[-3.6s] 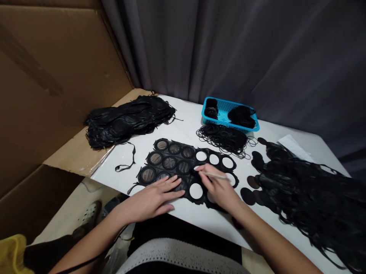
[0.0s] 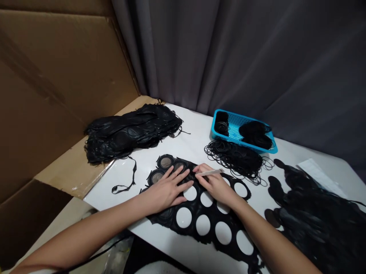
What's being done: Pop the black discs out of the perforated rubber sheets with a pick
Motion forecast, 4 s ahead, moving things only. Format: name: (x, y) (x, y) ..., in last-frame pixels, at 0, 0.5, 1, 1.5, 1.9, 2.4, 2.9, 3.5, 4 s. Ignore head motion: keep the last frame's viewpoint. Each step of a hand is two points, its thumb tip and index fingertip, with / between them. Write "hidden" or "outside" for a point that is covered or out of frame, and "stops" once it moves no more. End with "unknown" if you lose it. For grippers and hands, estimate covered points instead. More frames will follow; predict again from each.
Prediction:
white pick tool: (209, 173) (209, 171) (200, 178) (197, 160) (192, 165) (182, 187) (191, 183) (185, 184) (200, 170)
black rubber disc: (173, 187) (173, 187) (173, 187) (173, 187) (173, 187) (173, 187) (173, 187) (173, 187) (182, 172)
right hand: (198, 173)/(194, 176) (196, 175)/(196, 180) (200, 172)/(195, 174) (187, 160)/(185, 164) (180, 170)/(180, 173) (180, 174)/(174, 175) (180, 180)/(176, 182) (174, 189)/(173, 193) (190, 171)/(185, 173)

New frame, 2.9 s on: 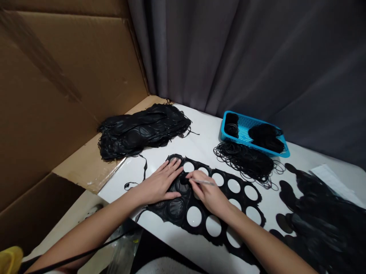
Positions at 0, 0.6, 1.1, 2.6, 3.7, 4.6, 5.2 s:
white pick tool: (203, 182) (196, 183) (211, 170) (188, 208) hidden (291, 229) (309, 209)
black rubber disc: (182, 186) (182, 186) (193, 170) hidden hidden hidden hidden
right hand: (192, 179)/(188, 181) (185, 187)/(185, 191) (201, 171)/(196, 172) (177, 214)/(177, 218) unknown

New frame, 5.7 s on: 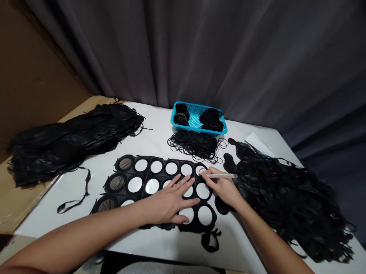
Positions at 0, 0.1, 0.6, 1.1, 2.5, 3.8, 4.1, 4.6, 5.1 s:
white pick tool: (220, 176) (219, 176) (217, 181) (249, 159) (230, 242) (210, 236) (202, 263) (212, 236) (200, 261)
right hand: (204, 175)/(204, 180) (204, 175)/(204, 180) (203, 178)/(203, 182) (235, 156)/(234, 159) (211, 228)/(211, 238) (191, 227)/(192, 236) (190, 234)/(185, 238) (192, 230)/(194, 238) (190, 232)/(184, 236)

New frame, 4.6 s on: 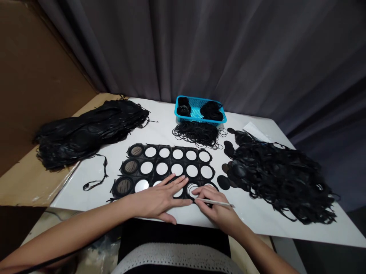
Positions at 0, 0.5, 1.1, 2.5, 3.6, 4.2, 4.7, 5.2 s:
white pick tool: (214, 202) (205, 221) (231, 162) (203, 197) (214, 150) (207, 159) (217, 140) (229, 132)
thin black rubber ring: (193, 190) (193, 189) (209, 166) hidden hidden hidden hidden hidden
left hand: (177, 225)/(194, 202) (176, 225)/(193, 202) (177, 229)/(193, 203) (189, 216)/(192, 193) (190, 196)/(197, 177) (190, 197)/(196, 175) stops
right hand: (197, 199)/(200, 205) (196, 202)/(191, 204) (218, 160)/(218, 164) (197, 177)/(191, 178) (201, 151)/(201, 155) (194, 159)/(195, 163) (212, 140)/(209, 140) (214, 133)/(215, 136)

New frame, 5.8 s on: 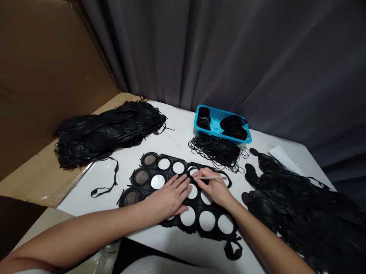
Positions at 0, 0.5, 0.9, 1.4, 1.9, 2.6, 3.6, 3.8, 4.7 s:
white pick tool: (210, 178) (209, 180) (229, 154) (213, 198) (208, 205) (236, 194) (207, 254) (204, 260) (250, 195)
thin black rubber ring: hidden hidden hidden hidden hidden hidden (190, 218) (190, 217) (225, 196)
left hand: (189, 209)/(192, 188) (189, 209)/(193, 187) (189, 209)/(192, 188) (179, 222)/(189, 201) (177, 221)/(190, 203) (175, 235)/(190, 219) (170, 244)/(189, 235) (171, 243)/(189, 235) (199, 240)/(204, 238)
right hand: (196, 177)/(197, 182) (195, 179)/(195, 184) (223, 153)/(220, 152) (196, 196)/(199, 202) (194, 201)/(194, 207) (212, 192)/(214, 198) (193, 235)/(188, 241) (201, 226)/(192, 230) (233, 195)/(236, 194)

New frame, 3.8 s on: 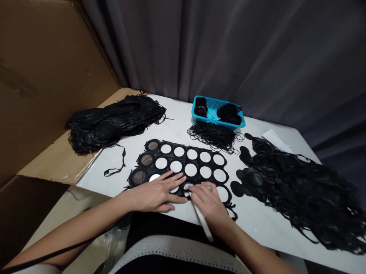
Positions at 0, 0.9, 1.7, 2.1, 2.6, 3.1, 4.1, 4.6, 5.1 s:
white pick tool: (201, 218) (239, 165) (223, 161) (235, 160) (259, 134) (203, 99) (221, 155) (221, 157) (228, 152)
perforated black rubber sheet: (183, 171) (183, 170) (181, 171) (193, 172) (200, 172) (191, 175) (196, 174) stops
thin black rubber ring: (189, 188) (218, 168) hidden hidden hidden hidden hidden hidden hidden
left hand: (173, 208)/(188, 201) (197, 202)/(201, 201) (225, 208)/(235, 204) (242, 210)/(251, 208) (210, 172)/(217, 174) (167, 137)/(168, 139) (196, 183)/(201, 167) stops
right hand: (198, 194)/(191, 198) (224, 165)/(228, 166) (225, 157)/(222, 158) (236, 158)/(235, 160) (241, 146)/(249, 146) (197, 104)/(200, 104) (206, 157)/(209, 161) (207, 157)/(209, 162) (212, 150)/(212, 153)

